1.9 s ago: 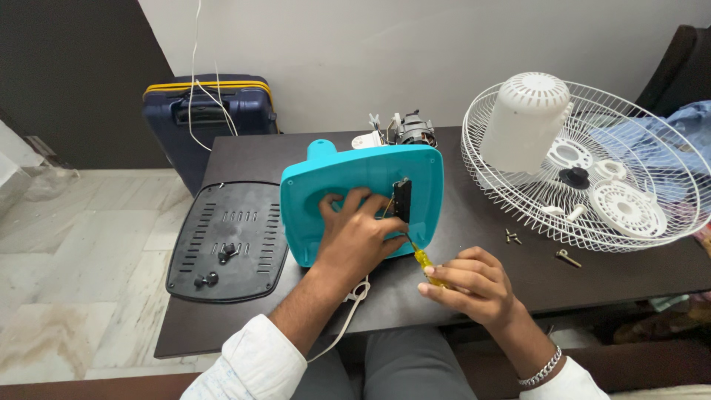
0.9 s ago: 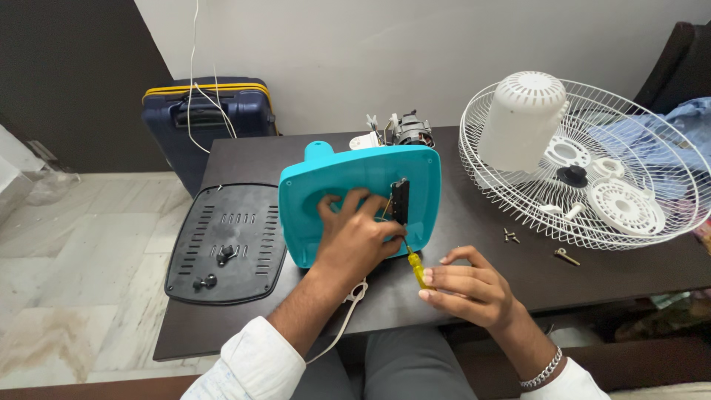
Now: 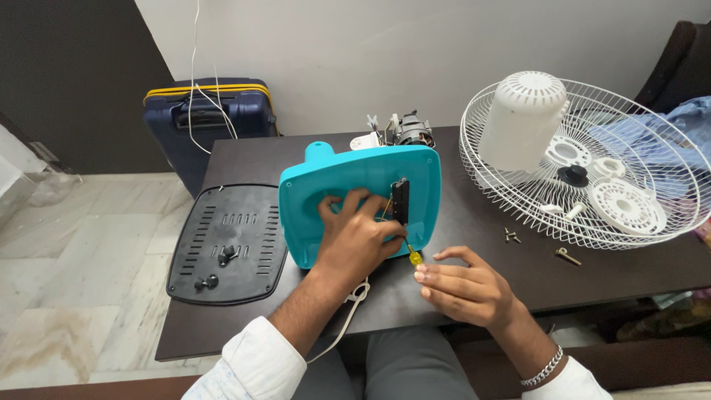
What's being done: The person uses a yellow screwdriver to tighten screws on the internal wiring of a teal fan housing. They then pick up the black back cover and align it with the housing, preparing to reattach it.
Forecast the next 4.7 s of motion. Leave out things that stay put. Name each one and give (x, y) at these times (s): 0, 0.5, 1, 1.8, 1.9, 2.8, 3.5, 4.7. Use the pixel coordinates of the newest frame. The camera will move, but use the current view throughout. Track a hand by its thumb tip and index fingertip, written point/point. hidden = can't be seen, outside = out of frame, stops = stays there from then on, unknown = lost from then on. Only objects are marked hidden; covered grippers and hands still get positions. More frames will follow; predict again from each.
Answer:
yellow screwdriver: (418, 262) (418, 266) (415, 264) (432, 260) (433, 259) (418, 261) (421, 264) (423, 255)
left hand: (399, 244)/(400, 236) (401, 242)/(402, 234) (400, 242)/(401, 235) (397, 235)/(394, 191) (390, 221)/(387, 184) (359, 166)/(359, 146) stops
right hand: (421, 290)/(419, 288) (425, 294)/(415, 294) (413, 298)/(419, 294) (428, 273)/(439, 262) (429, 272)/(441, 262) (416, 270)/(412, 246) (420, 275)/(427, 258) (430, 258)/(418, 257)

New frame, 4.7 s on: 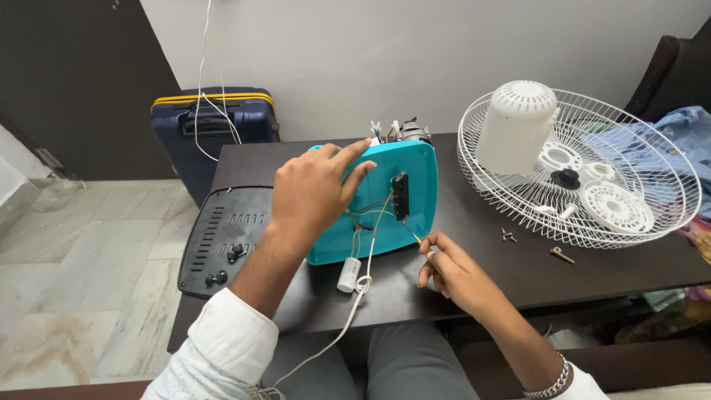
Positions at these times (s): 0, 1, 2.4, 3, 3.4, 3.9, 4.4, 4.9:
left hand: (370, 165)/(365, 141) (439, 284)/(441, 279) (432, 286)/(455, 285) (437, 282)/(456, 278) (428, 280)/(454, 280) (431, 278)/(463, 281) (435, 284)/(467, 286) (434, 282)/(457, 286)
right hand: (433, 253)/(422, 252) (451, 227)/(422, 234) (429, 215)/(429, 206) stops

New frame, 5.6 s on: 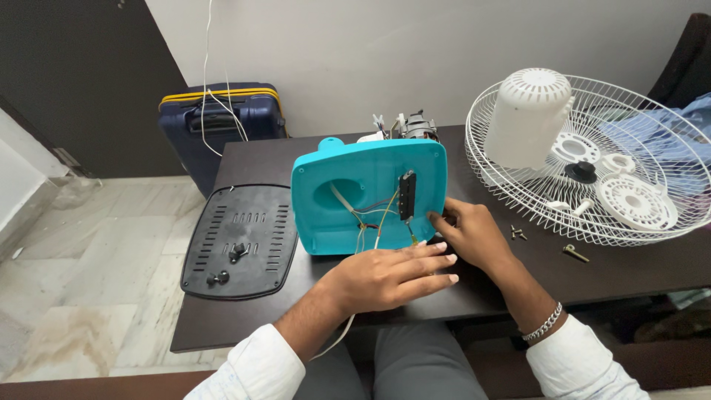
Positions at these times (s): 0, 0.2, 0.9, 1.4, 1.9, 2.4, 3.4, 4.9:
yellow screwdriver: (420, 249) (420, 250) (422, 252) (417, 248) (417, 253) (423, 245) (416, 196) (333, 231)
left hand: (428, 282)/(453, 273) (432, 289)/(457, 285) (431, 285)/(461, 287) (427, 289)/(442, 286) (425, 275)/(450, 277) (433, 260)/(422, 245) (294, 187)/(308, 155) (193, 251)/(194, 241)
right hand: (430, 214)/(428, 202) (430, 214)/(430, 204) (430, 214)/(428, 203) (430, 214)/(431, 205) (430, 214)/(431, 206) (435, 278)/(434, 219) (402, 231)/(422, 216) (328, 239)/(327, 228)

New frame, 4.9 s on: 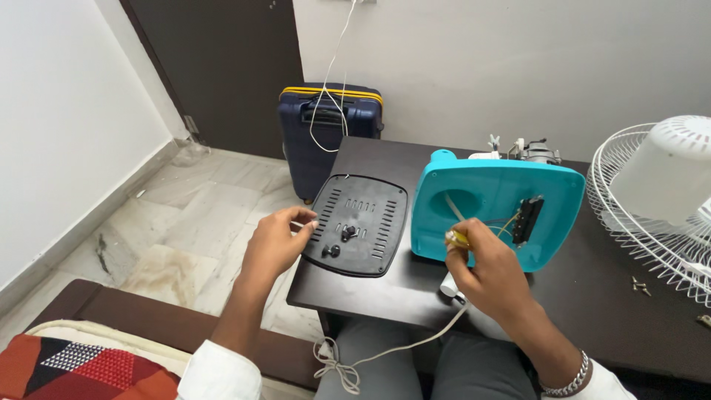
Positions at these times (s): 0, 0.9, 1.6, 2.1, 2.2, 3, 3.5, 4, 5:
yellow screwdriver: (458, 239) (563, 256) (592, 268) (519, 281) (511, 280) (561, 288) (596, 290) (586, 286) (561, 305)
small silver screw: (347, 176) (346, 179) hidden hidden hidden hidden hidden hidden (376, 261)
left hand: (313, 225)/(313, 216) (349, 178)/(347, 174) (340, 180)/(334, 175) (383, 214)/(377, 214) (409, 236)/(405, 233) (422, 272)/(422, 266) (420, 274)/(421, 262) (398, 268)/(400, 256) (519, 252)/(532, 190)
right hand: (451, 245)/(451, 234) (542, 245)/(543, 257) (568, 256)/(555, 258) (496, 274)/(487, 261) (485, 277)/(479, 266) (542, 275)/(533, 268) (577, 268)/(565, 264) (563, 266)/(552, 264) (543, 301)/(541, 289)

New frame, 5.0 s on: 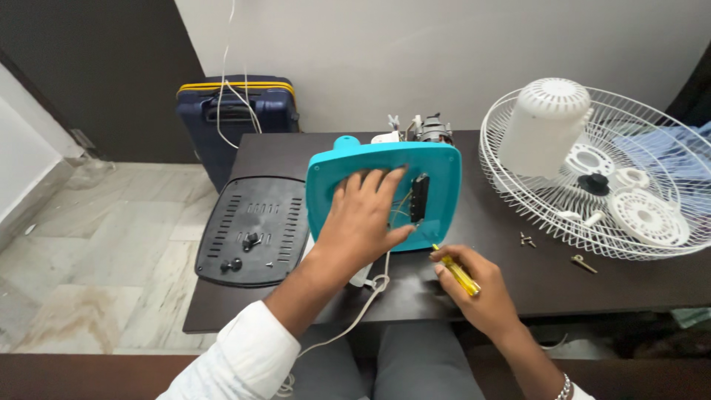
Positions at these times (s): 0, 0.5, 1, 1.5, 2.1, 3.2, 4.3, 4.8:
yellow screwdriver: (455, 270) (457, 271) (456, 271) (461, 264) (444, 263) (434, 251) (445, 261) (439, 247)
left hand: (407, 228)/(405, 167) (414, 204)/(432, 170) (417, 207)/(432, 173) (415, 214)/(432, 174) (427, 184)/(425, 129) (412, 145)/(365, 162) (414, 143)/(369, 165) (413, 146)/(366, 169)
right hand: (440, 269)/(439, 258) (442, 265)/(440, 254) (442, 265)/(439, 253) (446, 252)/(441, 245) (451, 256)/(430, 238) (436, 254)/(427, 234) (445, 245)/(417, 245) (438, 245)/(428, 239)

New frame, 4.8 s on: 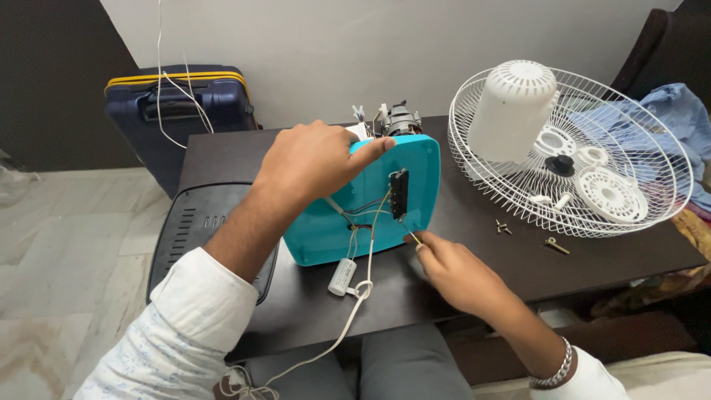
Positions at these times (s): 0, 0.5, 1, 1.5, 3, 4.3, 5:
yellow screwdriver: (423, 247) (427, 265) (424, 247) (433, 257) (424, 238) (418, 237) (425, 243)
right hand: (422, 245)/(411, 238) (422, 247)/(402, 237) (413, 252)/(412, 229) (425, 241)/(409, 231) (420, 241)/(426, 236) (426, 252)/(414, 219) (417, 240)/(411, 233)

